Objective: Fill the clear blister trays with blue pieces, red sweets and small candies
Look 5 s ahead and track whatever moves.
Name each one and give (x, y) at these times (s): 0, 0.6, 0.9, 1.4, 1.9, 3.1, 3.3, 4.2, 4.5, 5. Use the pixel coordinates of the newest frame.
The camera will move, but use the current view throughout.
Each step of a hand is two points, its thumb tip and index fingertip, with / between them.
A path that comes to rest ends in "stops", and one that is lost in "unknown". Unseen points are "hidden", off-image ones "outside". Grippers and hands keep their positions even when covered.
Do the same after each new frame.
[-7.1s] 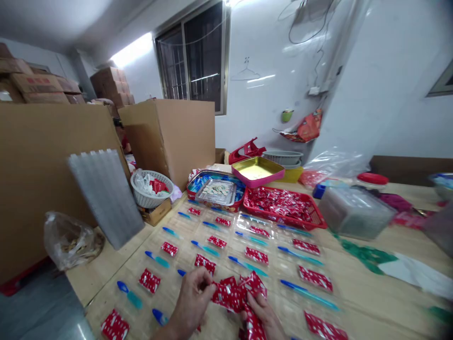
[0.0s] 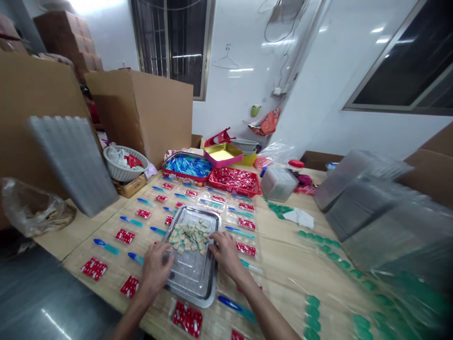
left hand: (170, 255)/(172, 248) (198, 244)/(200, 244) (196, 243)/(197, 245) (182, 252)/(191, 252) (184, 256)/(189, 254) (186, 264)/(185, 261) (184, 263)/(183, 260) (176, 270)/(184, 269) stops
right hand: (213, 244)/(208, 240) (210, 242)/(206, 241) (212, 238)/(206, 239) (208, 245)/(201, 247) (203, 244)/(196, 246) (194, 265)/(190, 264) (193, 263)/(192, 262) (194, 251)/(191, 252) (191, 252)/(190, 254) (192, 261)/(186, 264)

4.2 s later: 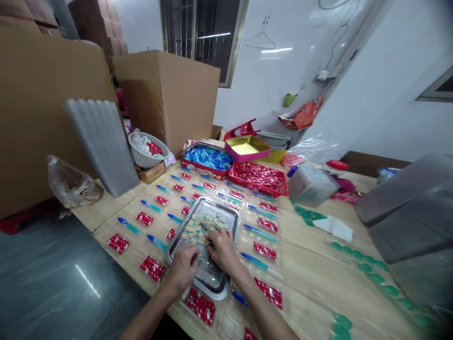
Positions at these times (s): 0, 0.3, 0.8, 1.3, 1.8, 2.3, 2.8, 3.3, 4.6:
small stack of green-and-cream candies: (197, 255) (197, 257) (199, 253) (199, 256) (200, 257) (199, 259) (202, 259) (235, 326) (230, 333)
left hand: (192, 259)/(199, 260) (193, 260)/(199, 262) (192, 261)/(199, 260) (192, 260)/(201, 251) (190, 262)/(202, 252) (191, 262)/(202, 247) (195, 261)/(202, 245) (218, 327)/(218, 336) outside
right hand: (211, 244)/(207, 244) (207, 244)/(205, 246) (208, 254)/(202, 255) (209, 264)/(203, 260) (208, 263)/(202, 260) (207, 262)/(200, 261) (210, 263)/(206, 263) (245, 338)/(241, 338) (239, 331)/outside

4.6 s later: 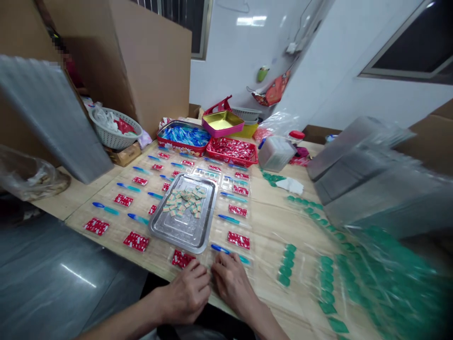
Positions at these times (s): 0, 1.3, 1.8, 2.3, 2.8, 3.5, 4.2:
left hand: (207, 297)/(207, 294) (189, 212)/(194, 210) (179, 219)/(184, 218) (177, 224)/(184, 218) (178, 224)/(185, 216) (180, 225)/(189, 215) (181, 224)/(190, 216)
right hand: (217, 269)/(213, 277) (203, 211)/(197, 210) (198, 218)/(193, 217) (192, 217)/(187, 219) (192, 225)/(188, 222) (192, 224)/(188, 221) (194, 221)/(187, 221)

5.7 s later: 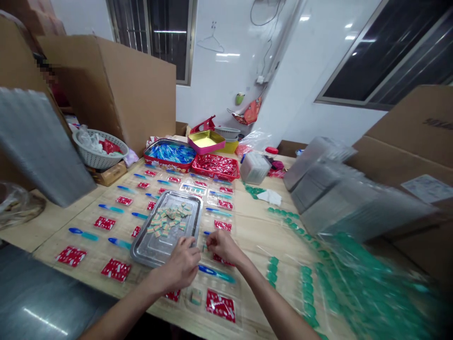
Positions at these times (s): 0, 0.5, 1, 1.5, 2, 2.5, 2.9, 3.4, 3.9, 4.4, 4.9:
left hand: (196, 267)/(199, 269) (200, 271)/(207, 266) (203, 271)/(205, 266) (157, 231)/(163, 229) (168, 233)/(169, 230) (167, 236)/(171, 235) (167, 238)/(169, 240) (166, 246)/(174, 238) (166, 248)/(170, 245) stops
right hand: (212, 250)/(207, 250) (204, 252)/(205, 255) (209, 250)/(207, 253) (189, 222)/(186, 226) (184, 233)/(181, 232) (183, 237)/(179, 237) (177, 242)/(171, 237) (178, 242)/(172, 240) (178, 246)/(174, 246) stops

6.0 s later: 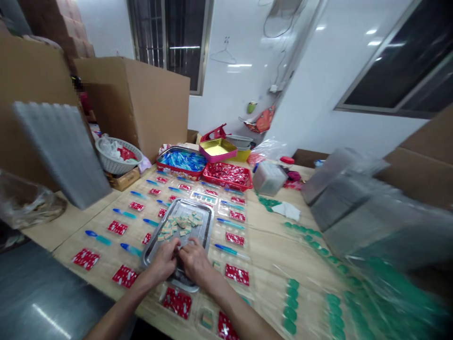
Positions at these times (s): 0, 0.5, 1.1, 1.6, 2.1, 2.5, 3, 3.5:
small stack of green-and-cream candies: (178, 248) (222, 227) (220, 234) stops
left hand: (175, 259)/(182, 251) (184, 250)/(186, 236) (182, 250)/(185, 242) (176, 249)/(179, 242) (173, 230)/(177, 223) (172, 236)/(179, 231) (169, 221)/(178, 224) (175, 194)/(185, 194)
right hand: (183, 258)/(178, 260) (224, 228)/(223, 228) (223, 232)/(220, 234) (223, 233)/(221, 237) (189, 224)/(187, 216) (189, 231)/(181, 226) (190, 222)/(191, 233) (187, 210)/(185, 208)

